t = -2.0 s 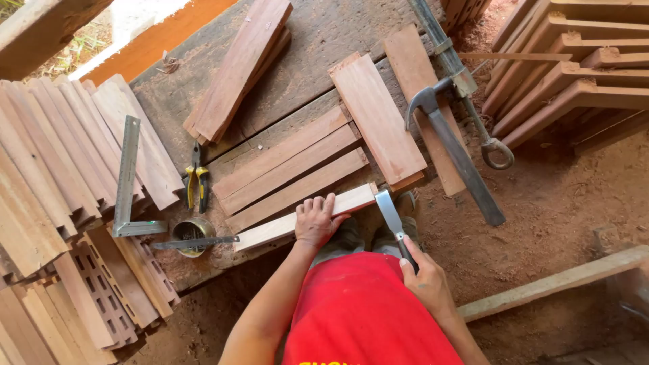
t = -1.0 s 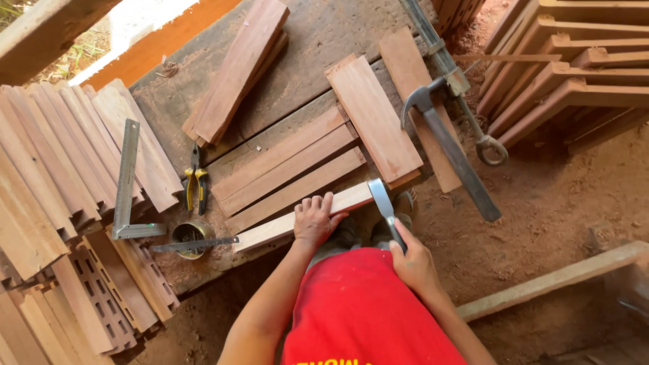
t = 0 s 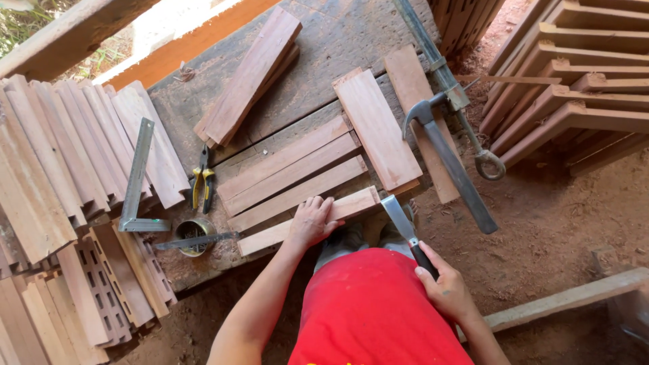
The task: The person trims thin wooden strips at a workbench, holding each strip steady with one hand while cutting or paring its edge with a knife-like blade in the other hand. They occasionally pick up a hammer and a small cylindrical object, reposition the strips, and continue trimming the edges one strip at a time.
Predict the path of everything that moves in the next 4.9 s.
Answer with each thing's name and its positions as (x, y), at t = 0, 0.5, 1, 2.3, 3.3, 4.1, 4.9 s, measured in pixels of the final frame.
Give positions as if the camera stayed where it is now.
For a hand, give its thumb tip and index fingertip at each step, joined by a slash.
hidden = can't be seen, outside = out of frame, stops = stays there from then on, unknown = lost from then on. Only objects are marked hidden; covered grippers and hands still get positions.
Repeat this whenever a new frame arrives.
black-handled chisel: (412, 239) (409, 240) (320, 205) (380, 189) (380, 180) stops
claw hammer: (449, 160) (449, 160) (438, 157) (475, 214) (465, 222) (486, 216) (471, 228)
left hand: (342, 222)/(331, 198) (343, 217)/(330, 198) (343, 203)/(330, 202) (391, 193)/(390, 193) (397, 186)/(394, 183) (389, 190)/(390, 191) (394, 186)/(389, 186)
right hand: (421, 273)/(421, 244) (423, 271)/(422, 252) (452, 198)/(479, 174) (463, 239)/(463, 225) (459, 241)/(463, 203) (473, 251)/(474, 204) (462, 248)/(467, 205)

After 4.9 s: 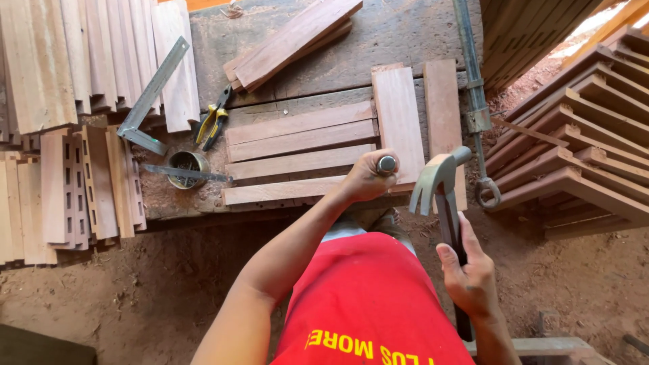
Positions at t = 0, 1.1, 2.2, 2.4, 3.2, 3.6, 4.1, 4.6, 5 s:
narrow pale wooden strip: (300, 189) (300, 189) (300, 189) (300, 189) (286, 185) (291, 183) (292, 184) (293, 185) (295, 180)
black-handled chisel: (385, 166) hidden (396, 205) (390, 203) (387, 214) (379, 207) (377, 204) (378, 186) (403, 137)
claw hammer: (452, 238) (419, 228) (460, 177) stops
left hand: (397, 177)/(393, 174) (389, 191)/(385, 188) (403, 214)/(406, 199) (379, 217)/(387, 186) (333, 190)/(323, 169) (338, 192)/(327, 167) (337, 193)/(327, 169) (335, 192)/(327, 168) (337, 182)/(331, 160)
right hand: (441, 251)/(458, 215) (417, 246)/(424, 212) (427, 203)/(400, 188) (421, 214)/(405, 213) (397, 250)/(406, 227) (386, 244)/(393, 223) (381, 240)/(388, 221) (382, 220)/(397, 197) (398, 171)/(413, 156)

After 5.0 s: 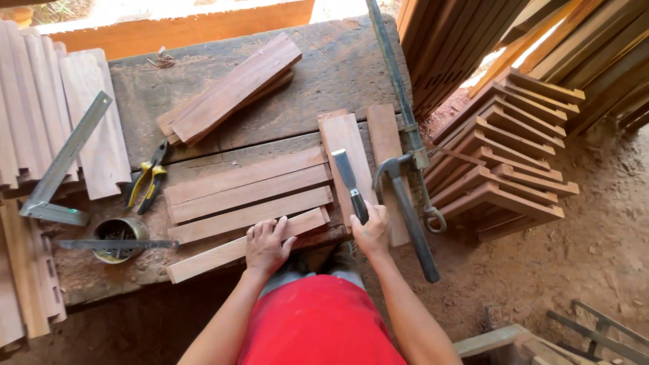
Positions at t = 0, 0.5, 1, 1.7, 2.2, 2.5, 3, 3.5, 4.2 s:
narrow pale wooden strip: (248, 246) (241, 257) (241, 257) (241, 257) (241, 257) (241, 257) (241, 257) (252, 246) (213, 236)
claw hammer: (409, 213) (397, 212) (396, 215) (409, 234) (424, 264) (427, 273) (429, 277) (409, 230) (400, 209)
left hand: (294, 240)/(284, 218) (291, 211)/(269, 194) (294, 211)/(271, 195) (295, 210)/(272, 194) (295, 211)/(271, 195) (295, 211)/(272, 195) (294, 210)/(271, 194) (282, 250)/(262, 227) (246, 260)/(213, 253)
right hand: (351, 219)/(363, 202) (379, 196)/(391, 177) (378, 194)/(384, 182) (400, 221)/(394, 212) (423, 248)/(404, 236) (427, 270)/(404, 249) (435, 288)/(407, 263) (395, 227)/(408, 208) (392, 210)/(410, 193)

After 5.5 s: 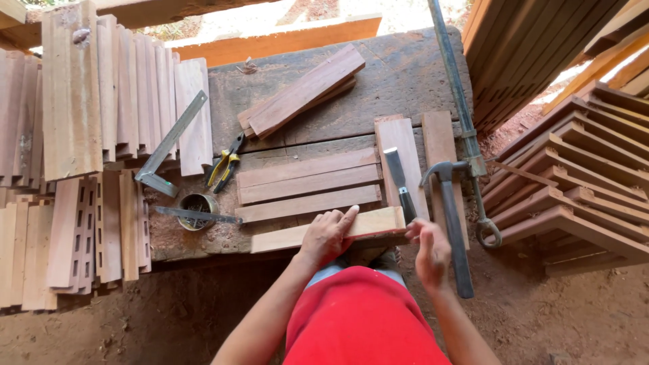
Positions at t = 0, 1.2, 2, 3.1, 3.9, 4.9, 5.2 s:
narrow pale wooden strip: (328, 229) (304, 224) stops
black-handled chisel: (402, 190) (345, 197) (385, 197) (390, 196) (384, 207) stops
claw hammer: (453, 223) (459, 210) (481, 291) (468, 282) (517, 268) (460, 273) (468, 257)
left hand: (358, 234)/(356, 207) (374, 194)/(365, 202) (418, 219)/(406, 194) (411, 201)/(397, 205) (406, 212)/(394, 214) (406, 213)/(393, 218) (403, 216)/(392, 219)
right hand: (422, 222)/(409, 223) (445, 224)/(469, 205) (471, 280)/(469, 272) (457, 277)/(457, 270) (485, 258)/(498, 236) (445, 268)/(456, 226) (453, 261)/(461, 219)

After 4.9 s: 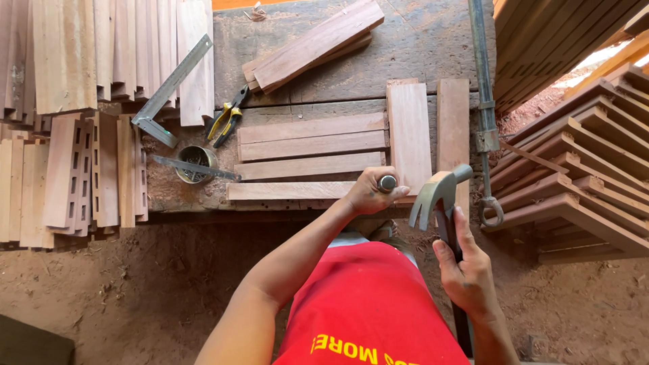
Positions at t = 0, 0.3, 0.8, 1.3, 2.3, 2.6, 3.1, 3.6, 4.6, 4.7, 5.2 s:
black-handled chisel: (386, 185) (384, 187) (381, 192) (379, 197) (395, 230) (398, 230) (382, 236) (380, 234) (392, 218) (407, 231) (393, 246)
claw hammer: (452, 253) (465, 236) (411, 234) (456, 192) (456, 184) stops
left hand: (406, 190)/(392, 193) (403, 193)/(391, 194) (391, 203)/(386, 197) (397, 202)/(387, 203) (335, 205)/(338, 184) (337, 202)/(337, 182) (343, 202)/(339, 179) (342, 200)/(339, 179) (340, 203)/(338, 176) (331, 199)/(339, 176) (341, 202)/(343, 188)
right hand: (438, 248)/(456, 208) (448, 240)/(463, 198) (397, 237)/(398, 207) (441, 187)/(452, 174) (412, 253)/(411, 232) (402, 268)/(408, 239) (377, 265)/(387, 247) (374, 260)/(385, 242) (381, 246)/(401, 227) (396, 260)/(416, 243) (390, 278)/(404, 258)

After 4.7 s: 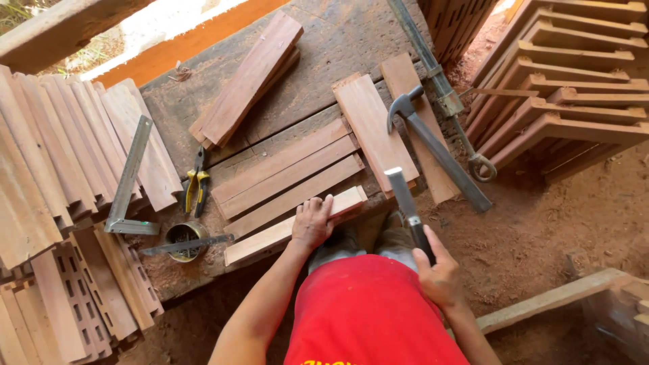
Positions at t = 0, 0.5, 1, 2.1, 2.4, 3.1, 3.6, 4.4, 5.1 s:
narrow pale wooden strip: (296, 225) (298, 230) (304, 224) (300, 229) (302, 229) (270, 233) (299, 230) stops
black-handled chisel: (414, 219) (409, 238) (413, 235) (404, 224) (431, 234) (430, 209) (435, 215) (439, 215) (438, 203)
left hand: (332, 218)/(328, 194) (341, 218)/(337, 205) (337, 217)/(330, 196) (336, 217)/(327, 197) (321, 229)/(308, 209) (282, 222)/(286, 219) (295, 224)/(303, 228) (324, 215)/(317, 203) (307, 202)/(293, 191)
right hand: (418, 252)/(428, 226) (420, 270)/(423, 244) (425, 266)/(427, 242) (417, 256)/(416, 231) (449, 269)/(448, 244) (445, 243)/(448, 217) (447, 248)/(451, 223) (450, 250)/(457, 224) (451, 237)/(455, 213)

